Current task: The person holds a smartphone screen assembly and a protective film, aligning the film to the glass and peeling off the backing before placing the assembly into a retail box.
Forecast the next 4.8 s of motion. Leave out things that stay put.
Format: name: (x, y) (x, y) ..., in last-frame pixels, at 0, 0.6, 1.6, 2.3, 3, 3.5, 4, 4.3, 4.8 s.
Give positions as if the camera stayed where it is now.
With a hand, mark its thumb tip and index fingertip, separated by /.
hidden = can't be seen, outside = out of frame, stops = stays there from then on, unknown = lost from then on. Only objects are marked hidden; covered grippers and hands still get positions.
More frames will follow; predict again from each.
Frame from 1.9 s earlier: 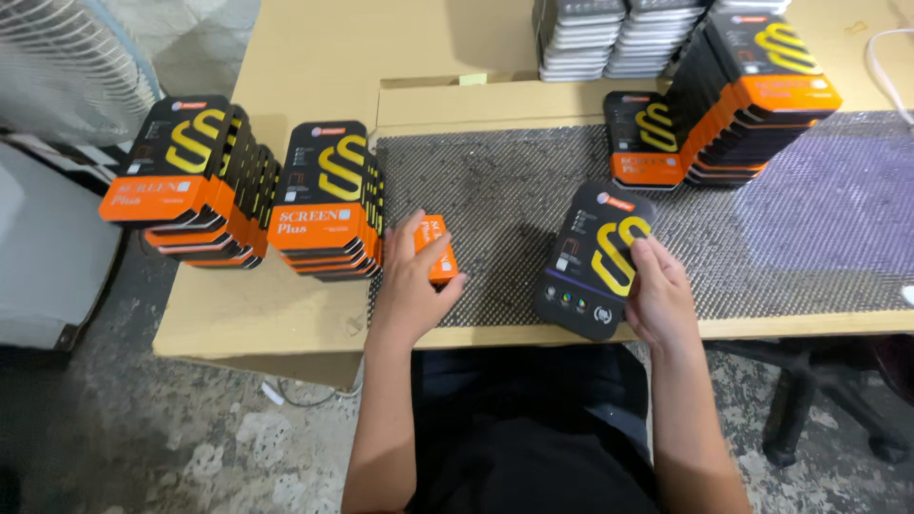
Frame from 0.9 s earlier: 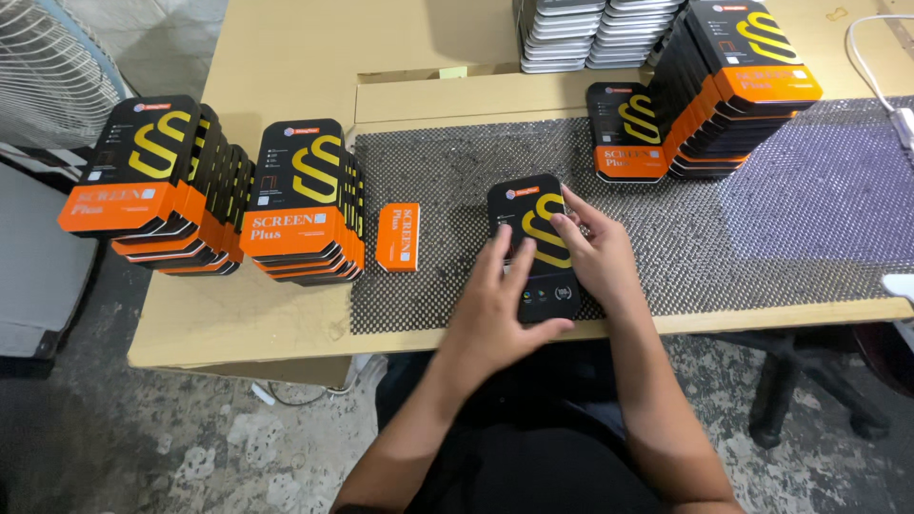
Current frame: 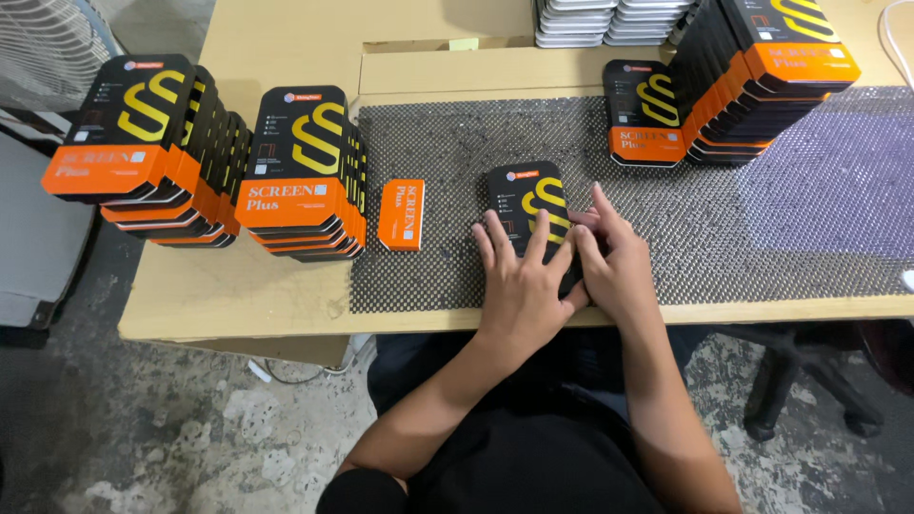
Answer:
black hinged tin case: (531, 233) (514, 233) (492, 242) stops
black smartphone screen assembly: hidden (531, 230) (531, 230) (531, 224) (573, 176) (555, 208) (552, 214) (541, 204) (533, 206)
clear printed protective film: hidden (531, 230) (531, 230) (531, 224) (573, 176) (555, 208) (551, 221) (538, 233) (539, 288)
left hand: (582, 287)/(575, 232) (472, 268)/(468, 210) (514, 290)/(516, 274) (538, 297)/(521, 293) (551, 296)/(546, 278) (546, 285)/(558, 284) (546, 291)/(545, 274) (540, 285)/(536, 273) (543, 287)/(532, 283)
right hand: (580, 230)/(593, 182) (572, 240)/(583, 194) (549, 208)/(552, 183) (546, 135)/(559, 156) (620, 87)/(615, 85) (586, 119)/(587, 125) (550, 211)/(555, 211) (540, 265)/(543, 262) (564, 342)/(564, 337)

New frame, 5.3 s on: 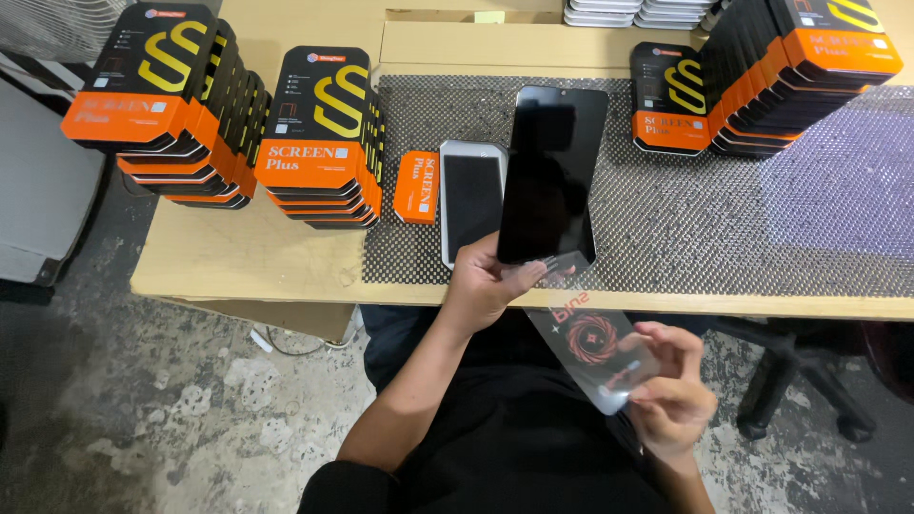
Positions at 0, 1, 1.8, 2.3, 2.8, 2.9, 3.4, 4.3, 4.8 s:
black smartphone screen assembly: (551, 178) (549, 214) (550, 194) (552, 197) stops
clear printed protective film: (588, 336) (561, 252) (561, 240) (558, 246) (555, 254) stops
left hand: (543, 268)/(538, 259) (490, 257)/(508, 227) (486, 235)/(469, 185) (485, 237)/(471, 186) (483, 243)/(468, 192) (483, 245)/(469, 193) (484, 240)/(471, 191) (478, 229)/(468, 184) (482, 232)/(471, 186)
right hand: (633, 396)/(633, 393) (647, 248)/(643, 252) (648, 249)/(642, 251) (647, 253)/(642, 257) (643, 258)/(639, 263) (643, 259)/(639, 262) (642, 264)/(638, 267) (632, 270)/(630, 270) (637, 260)/(634, 261)

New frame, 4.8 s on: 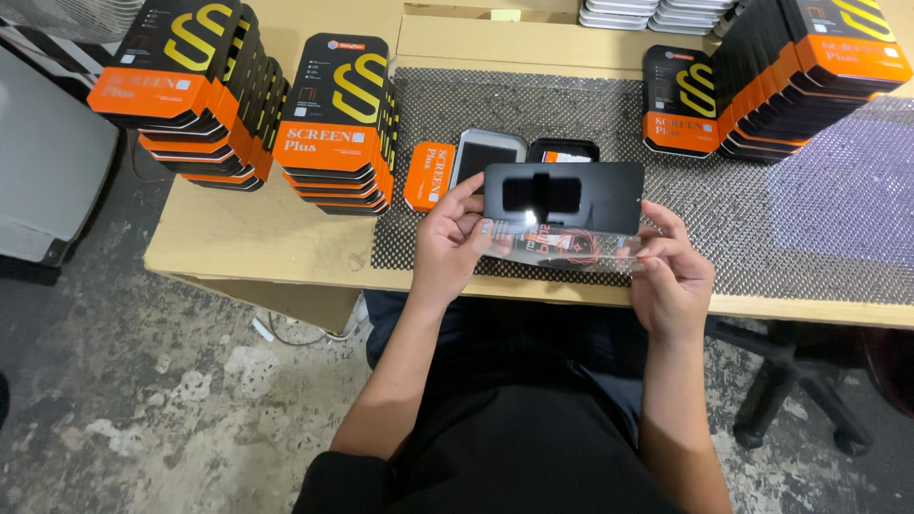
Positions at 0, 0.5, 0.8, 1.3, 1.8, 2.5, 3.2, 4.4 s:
black smartphone screen assembly: (564, 197) (567, 200) (564, 200) (567, 206) (566, 213) (558, 228) (555, 239) (575, 238)
clear printed protective film: (560, 246) (566, 239) (566, 228) (568, 220) (567, 215) (558, 230) (557, 240) (576, 236)
left hand: (492, 222)/(484, 178) (492, 227)/(479, 177) (491, 228)/(483, 177) (499, 238)/(498, 178) (495, 235)/(500, 188) (489, 221)/(492, 201) (487, 220)/(494, 209) (508, 233)/(508, 221)
right hand: (644, 257)/(641, 258) (651, 248)/(649, 250) (653, 237)/(651, 237) (658, 229)/(657, 229) (657, 235)/(664, 218) (638, 244)/(648, 228) (636, 243)/(638, 242) (687, 224)/(695, 225)

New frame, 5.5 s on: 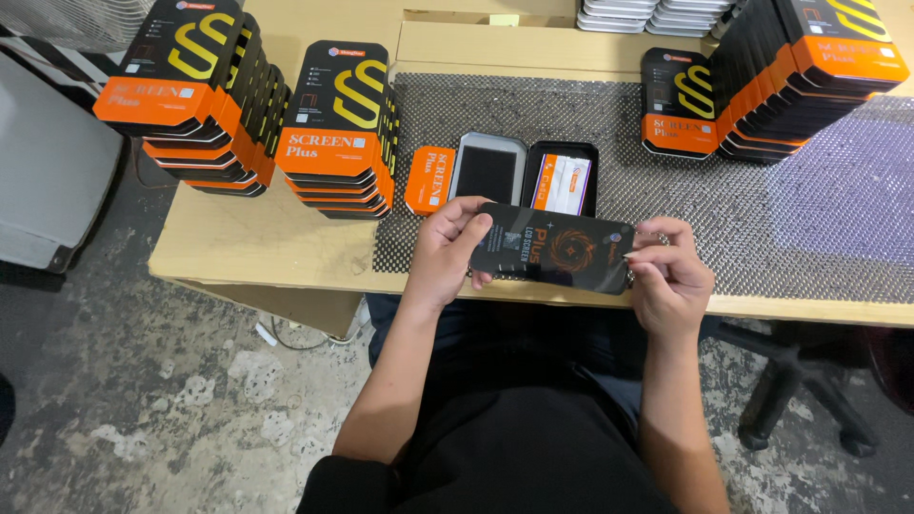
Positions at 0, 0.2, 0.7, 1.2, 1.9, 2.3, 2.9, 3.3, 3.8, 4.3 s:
black smartphone screen assembly: (551, 248) (556, 250) (571, 250) (585, 257) (587, 269) (578, 269) (579, 272) (575, 276) (574, 275) (573, 249)
clear printed protective film: (553, 248) (558, 250) (573, 249) (586, 247) (588, 243) (579, 243) (581, 248) (583, 250) (576, 249) (573, 222)
left hand: (486, 219)/(495, 207) (495, 226)/(499, 215) (506, 233)/(509, 222) (520, 246)/(521, 238) (519, 252)/(529, 244) (515, 255)/(524, 246) (516, 254)/(519, 250) (515, 254)/(518, 249) (514, 252)/(516, 249) (502, 232)/(504, 228)
right hand: (636, 259)/(636, 255) (640, 255)/(637, 254) (656, 237)/(653, 244) (674, 231)/(671, 238) (685, 229)/(680, 236) (676, 224)/(673, 229) (689, 218)/(681, 221) (694, 230)/(685, 236) (686, 223)/(681, 230) (666, 206)/(664, 214)

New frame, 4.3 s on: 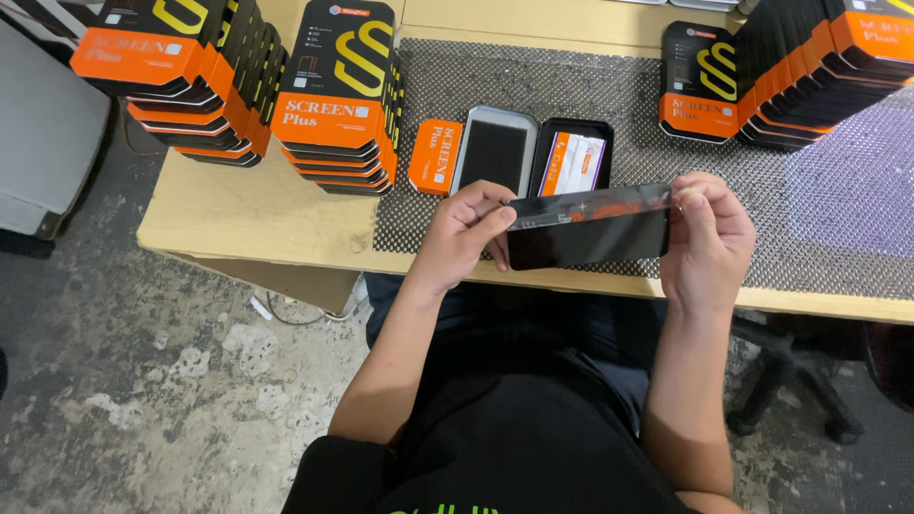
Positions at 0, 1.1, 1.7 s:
clear printed protective film: (590, 206) (600, 190) (586, 214)
left hand: (514, 213)/(517, 209) (506, 185)/(515, 176) (501, 200)/(498, 192)
right hand: (688, 192)/(686, 200) (724, 184)/(724, 189) (699, 202)/(695, 204)

